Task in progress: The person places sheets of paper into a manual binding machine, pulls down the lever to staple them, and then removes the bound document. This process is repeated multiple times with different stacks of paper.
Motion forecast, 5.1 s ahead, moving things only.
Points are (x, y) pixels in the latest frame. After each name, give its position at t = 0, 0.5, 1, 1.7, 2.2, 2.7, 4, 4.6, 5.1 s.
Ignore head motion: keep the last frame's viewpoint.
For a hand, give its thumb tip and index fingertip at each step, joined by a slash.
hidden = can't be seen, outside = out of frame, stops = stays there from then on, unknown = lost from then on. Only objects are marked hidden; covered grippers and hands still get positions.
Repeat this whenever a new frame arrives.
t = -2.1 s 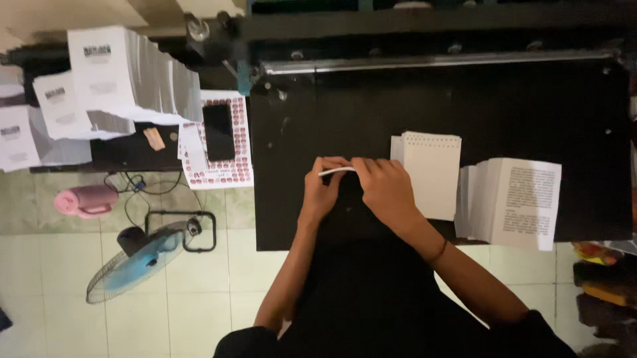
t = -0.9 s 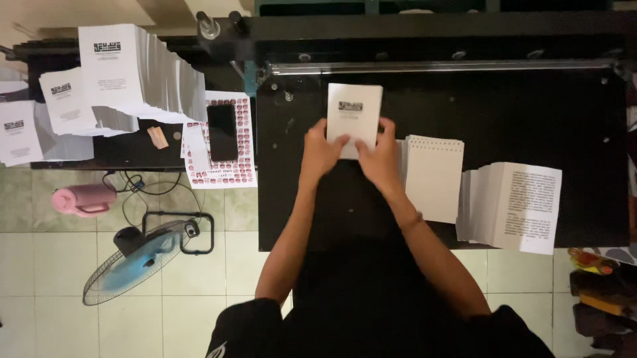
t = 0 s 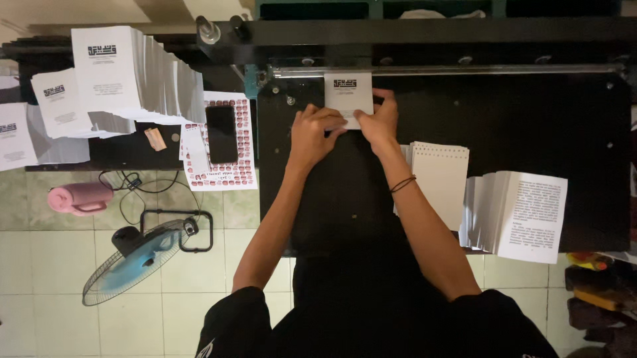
sheaf of pages with logo cover: (348, 99) (348, 99) (349, 99) (349, 99) (350, 100) (351, 102) (446, 191) (460, 191) (445, 192)
left hand: (345, 130)/(344, 126) (342, 133)/(345, 127) (338, 133)/(338, 128) (342, 134)/(342, 127) (344, 134)/(343, 127) (342, 130)/(328, 110) (421, 210)/(420, 201) (417, 200)/(413, 188) (411, 197)/(406, 172)
right hand: (358, 111)/(373, 90) (366, 125)/(371, 91) (366, 126)/(372, 91) (367, 127)/(374, 92) (367, 127)/(376, 92) (364, 118)/(372, 108) (460, 208)/(473, 218) (451, 218)/(470, 207) (416, 216)/(457, 184)

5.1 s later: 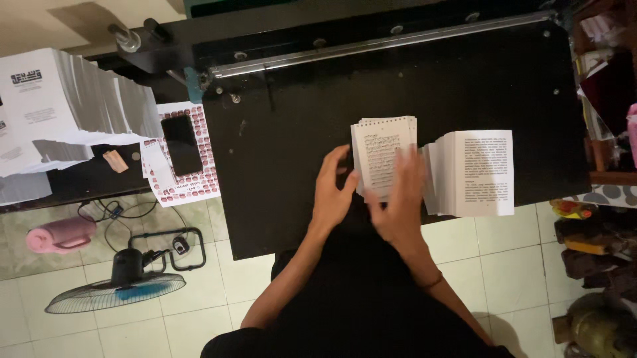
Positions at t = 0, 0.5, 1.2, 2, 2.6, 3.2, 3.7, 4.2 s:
sheaf of printed text pages: (484, 172) (484, 172) (484, 172) (486, 169) (361, 155) (311, 174) (313, 185) (310, 180)
left hand: (356, 171)/(349, 146) (362, 170)/(342, 140) (361, 168)/(340, 140) (356, 166)/(337, 141) (367, 182)/(360, 159) (308, 179)/(296, 171) (311, 180)/(306, 182) (305, 179)/(298, 180)
right hand: (364, 188)/(397, 149) (470, 161)/(498, 150) (460, 165)/(484, 158) (473, 172)/(486, 153) (348, 212)/(357, 192) (315, 179)/(318, 168) (314, 179)/(315, 176) (315, 176)/(320, 173)

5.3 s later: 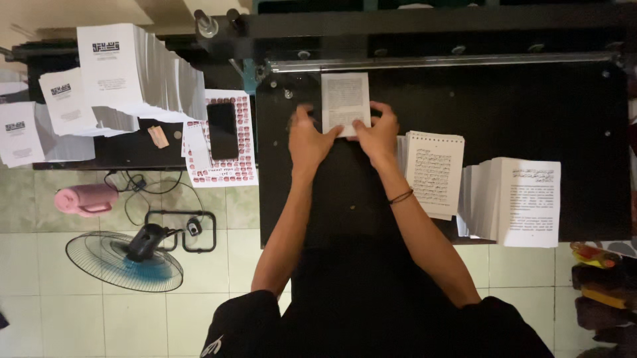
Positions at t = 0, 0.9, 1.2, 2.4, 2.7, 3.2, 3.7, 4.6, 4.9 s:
sheaf of printed text pages: (345, 104) (345, 91) (345, 91) (350, 149) (380, 165) (504, 178) (443, 173) stops
left hand: (339, 129)/(310, 109) (342, 124)/(340, 118) (337, 124)/(338, 120) (342, 150)/(327, 138) (373, 166)/(371, 143) (371, 166)/(368, 161) (412, 195)/(407, 162) (406, 188)/(392, 158) (406, 184)/(392, 156)
right hand: (352, 122)/(368, 104) (360, 117)/(368, 84) (362, 119)/(369, 84) (365, 174)/(372, 161) (390, 191)/(400, 177) (501, 214)/(524, 201) (497, 207)/(507, 196) (517, 206)/(591, 188) (538, 199)/(576, 195)

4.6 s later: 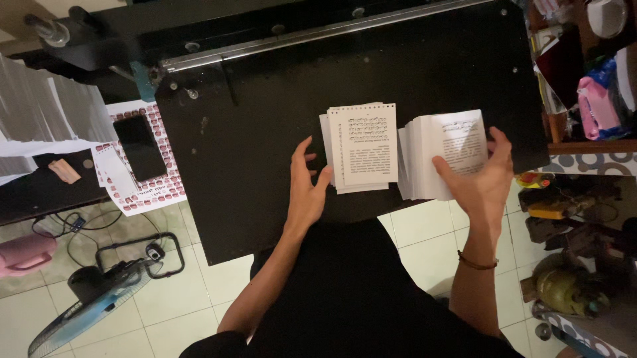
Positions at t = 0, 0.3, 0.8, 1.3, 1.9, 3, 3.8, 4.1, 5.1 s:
sheaf of printed text pages: (461, 151) (461, 156) (468, 156) (457, 169) (282, 174) (281, 169) (268, 173) (271, 170) (287, 170)
left hand: (328, 170)/(309, 141) (327, 166)/(309, 140) (325, 167)/(307, 140) (329, 174)/(310, 143) (279, 180)/(266, 180) (275, 180)/(270, 176) (266, 176)/(259, 172) (266, 172)/(261, 168) (272, 172)/(267, 172)
right hand: (437, 162)/(496, 129) (453, 151)/(486, 139) (453, 150)/(497, 139) (469, 177)/(474, 145) (277, 177)/(286, 170) (287, 177)/(289, 175) (289, 175)/(270, 169) (280, 170)/(272, 169) (284, 170)/(283, 167)

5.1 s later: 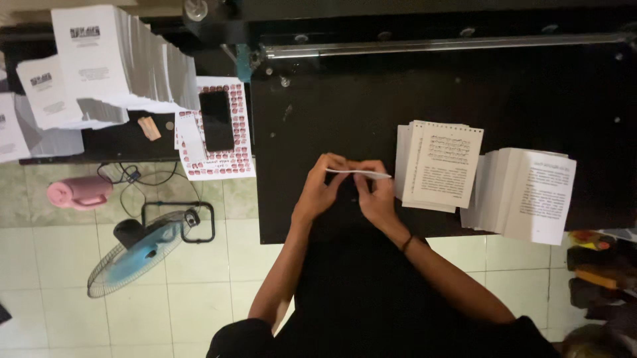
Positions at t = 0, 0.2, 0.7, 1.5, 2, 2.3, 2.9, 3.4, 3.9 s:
sheaf of printed text pages: (357, 173) (353, 156) (351, 100) (343, 79) (343, 79) (343, 80) (345, 81) (352, 120) (399, 156)
left hand: (348, 172)/(345, 171) (343, 164)/(337, 153) (341, 112)/(336, 112) (341, 111)/(340, 106) (334, 112)/(335, 110) (335, 112)/(334, 113) (335, 115)/(333, 113) (324, 124)/(324, 117) (389, 166)/(388, 149)
right hand: (358, 172)/(357, 169) (360, 168)/(359, 169) (361, 115)/(380, 91) (355, 91)/(368, 70) (360, 104)/(370, 68) (360, 105)/(368, 68) (361, 106)/(370, 70) (373, 145)/(378, 126) (408, 182)/(417, 172)

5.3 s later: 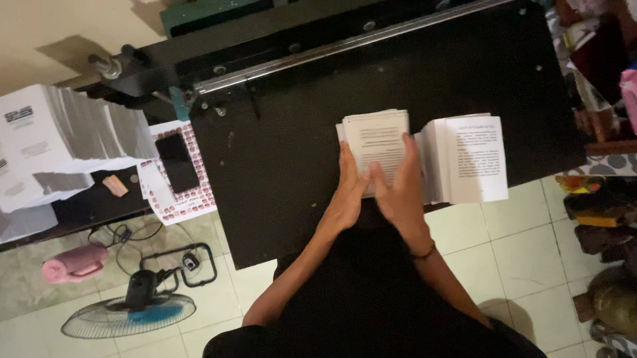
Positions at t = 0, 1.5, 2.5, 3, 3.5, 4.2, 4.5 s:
sheaf of printed text pages: (477, 159) (319, 186) (298, 198) (289, 188) (291, 182) stops
left hand: (367, 170)/(346, 145) (315, 191)/(303, 189) (287, 202)/(276, 199) (272, 192)/(259, 192) (273, 183)/(266, 181) (249, 175)/(262, 180) (252, 177)/(258, 171)
right hand: (376, 164)/(408, 136) (316, 189)/(331, 180) (310, 198)/(300, 194) (288, 191)/(300, 190) (291, 186)/(280, 180) (295, 183)/(283, 177) (297, 183)/(286, 178)

